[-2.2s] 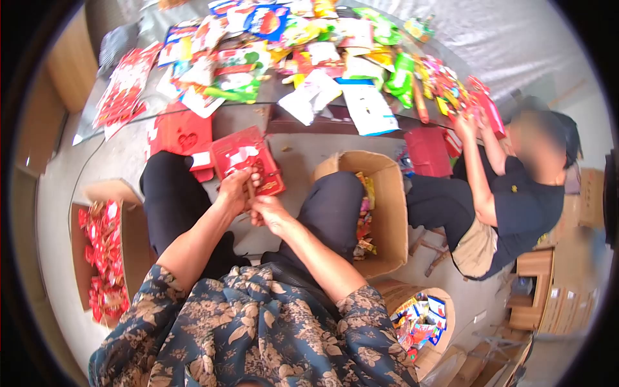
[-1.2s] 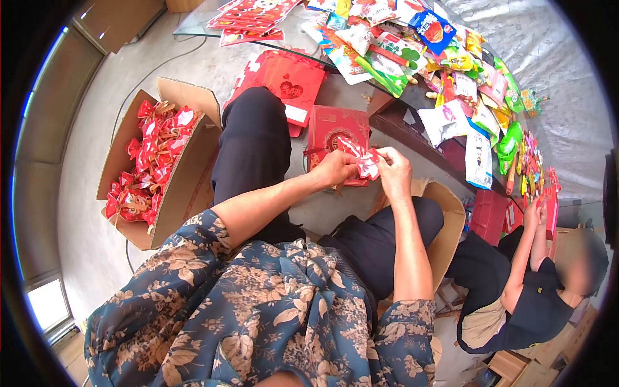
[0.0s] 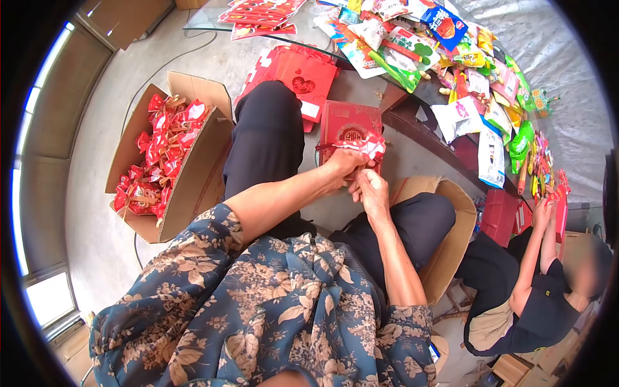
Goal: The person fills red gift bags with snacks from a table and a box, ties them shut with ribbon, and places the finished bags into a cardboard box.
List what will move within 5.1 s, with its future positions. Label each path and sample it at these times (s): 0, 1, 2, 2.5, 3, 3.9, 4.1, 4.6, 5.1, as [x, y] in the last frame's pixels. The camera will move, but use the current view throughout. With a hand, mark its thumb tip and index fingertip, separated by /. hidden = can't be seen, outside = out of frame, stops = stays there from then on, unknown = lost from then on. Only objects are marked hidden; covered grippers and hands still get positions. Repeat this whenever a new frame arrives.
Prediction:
red gift bag with gold ribbon: [362, 152] [370, 164] [366, 165] [363, 166] [365, 170] [364, 173] [362, 174] [360, 167] [359, 163]
left hand: [364, 157]/[369, 164] [372, 160]/[370, 162] [368, 164]/[369, 155] [365, 164]/[369, 159] [370, 164]/[369, 164] [368, 168]/[368, 163] [370, 169]/[366, 167] [368, 158]/[363, 162] [354, 145]/[351, 150]
right hand: [358, 172]/[351, 175] [387, 161]/[382, 158] [376, 162]/[375, 162] [369, 166]/[370, 164] [378, 166]/[379, 168] [373, 170]/[379, 169] [378, 168]/[381, 168] [372, 170]/[377, 168] [396, 169]/[392, 168]

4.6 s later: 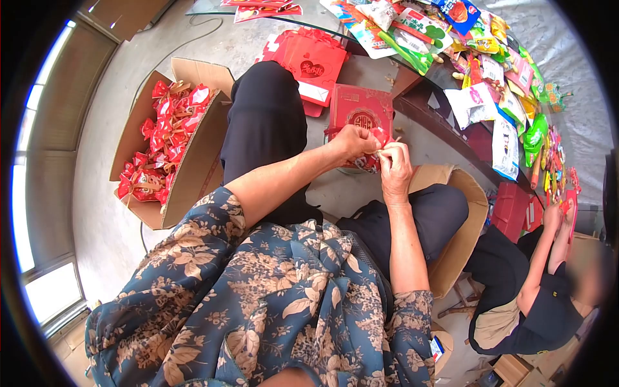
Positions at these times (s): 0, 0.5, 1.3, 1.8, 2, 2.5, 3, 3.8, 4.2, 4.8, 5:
red gift bag with gold ribbon: [369, 152] [368, 148] [372, 147] [369, 146] [368, 147] [370, 131] [87, 122] [162, 92] [166, 85] hidden hidden
left hand: [378, 143]/[373, 146] [364, 129]/[361, 133] [374, 141]/[368, 141] [364, 137]/[359, 137] [364, 145]/[361, 137] [367, 136]/[366, 129] [94, 121]/[78, 120] [171, 81]/[166, 86] [164, 68]/[150, 71] outside outside
right hand: [383, 154]/[387, 153] [408, 154]/[403, 154] [378, 158]/[378, 163] [380, 161]/[381, 168] [379, 162]/[379, 167] [407, 156]/[396, 159] [395, 148]/[386, 155] [390, 155]/[383, 163] [383, 155]/[376, 163] [384, 163]/[378, 170] [384, 161]/[378, 169]

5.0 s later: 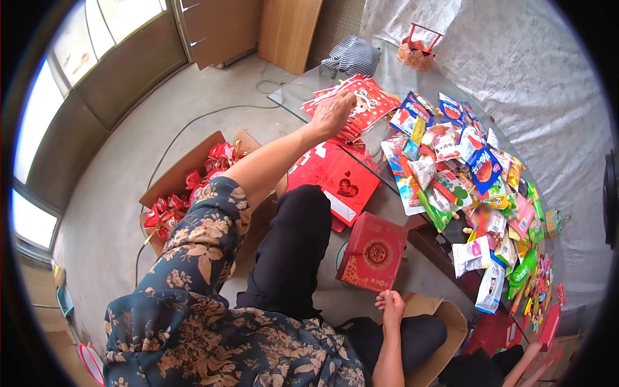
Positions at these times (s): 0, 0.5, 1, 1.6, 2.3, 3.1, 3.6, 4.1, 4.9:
red gift bag with cartoon print and gold ribbon: [362, 104] [364, 103] [375, 251] [389, 279] [381, 275] [377, 273] [390, 269] [386, 258] [382, 262]
small white snack packet: [423, 171] [423, 171] [423, 171] [423, 171] [423, 171] [423, 171] [423, 171] [421, 166] [408, 264]
left hand: [349, 110]/[351, 109] [363, 116]/[362, 113] [351, 304]/[362, 300] [392, 263]/[403, 254] [371, 280]/[379, 277] [367, 301]/[373, 299] [377, 279]/[382, 276] [373, 266]/[381, 262] [379, 270]/[384, 268]
right hand: [388, 290]/[381, 295] [389, 285]/[381, 287] [393, 257]/[387, 250] [404, 286]/[399, 278] [412, 276]/[414, 267] [367, 288]/[364, 282] [405, 262]/[400, 264] [417, 172]/[427, 159] [412, 264]/[413, 258]

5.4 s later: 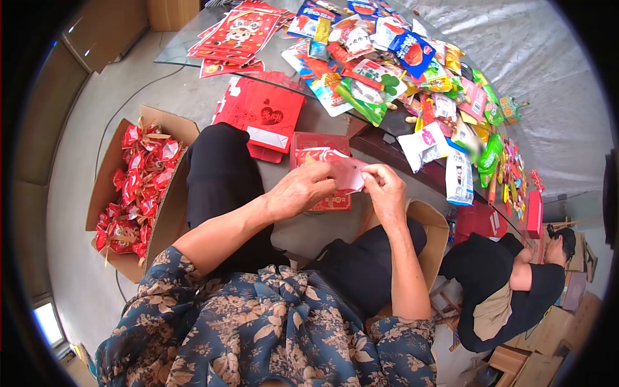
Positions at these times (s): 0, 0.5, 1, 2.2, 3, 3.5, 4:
small yellow and red wrapped snack: [426, 111] [426, 111] [422, 106] [365, 172] [356, 170] hidden hidden
right hand: [363, 176]/[365, 173] [425, 146]/[430, 138] [415, 114]/[431, 106] [365, 177]/[371, 172] [360, 173]/[359, 168] [412, 130]/[413, 124] [397, 115]/[398, 102]

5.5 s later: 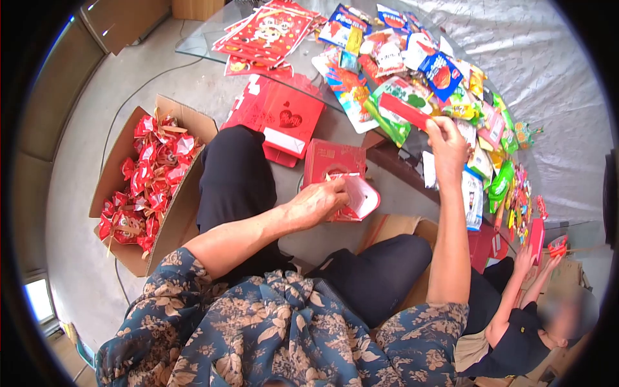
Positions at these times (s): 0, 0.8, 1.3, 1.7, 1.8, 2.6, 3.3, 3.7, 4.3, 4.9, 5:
bunch of pink and yellow snack packets: [458, 139] [458, 139] [458, 139] [445, 134] [441, 131] [423, 182] [350, 209] hidden hidden hidden hidden
left hand: [337, 209]/[338, 205] [340, 213]/[343, 209] [337, 215]/[338, 212] [340, 214]/[341, 212] [340, 214]/[341, 212] [333, 216]/[336, 214] [333, 213]/[337, 210] [359, 197]/[356, 190] [358, 200]/[350, 196] [344, 204]/[345, 213] [345, 204]/[346, 213]
right hand: [428, 124]/[428, 126] [468, 150]/[478, 147] [482, 155]/[486, 153] [436, 137]/[447, 123] [432, 135]/[444, 120] [422, 185]/[423, 169] [384, 219]/[382, 216] [374, 218]/[365, 217] [338, 208]/[327, 213] [336, 215]/[327, 217] [333, 217]/[326, 222]

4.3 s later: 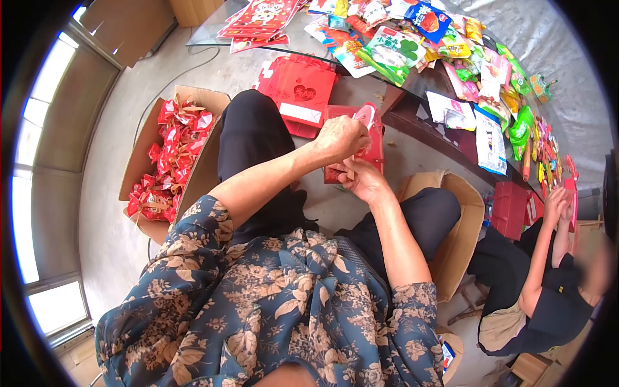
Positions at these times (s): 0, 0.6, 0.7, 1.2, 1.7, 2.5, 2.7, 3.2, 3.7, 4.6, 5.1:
left hand: [366, 142]/[359, 140] [356, 152]/[359, 162] [357, 152]/[360, 162] [357, 149]/[361, 156] [355, 145]/[360, 152] [351, 144]/[356, 151] [349, 144]/[352, 151] [358, 146]/[362, 153] [358, 143]/[362, 149] [355, 143]/[358, 148] [356, 149]/[355, 152]
right hand: [348, 154]/[339, 161] [348, 162]/[340, 165] [345, 164]/[339, 170] [345, 173]/[337, 183] [344, 166]/[332, 177] [339, 170]/[337, 184] [333, 203]/[336, 207] [354, 155]/[352, 150] [351, 155]/[344, 160] [353, 158]/[349, 160] [363, 161]/[362, 158]

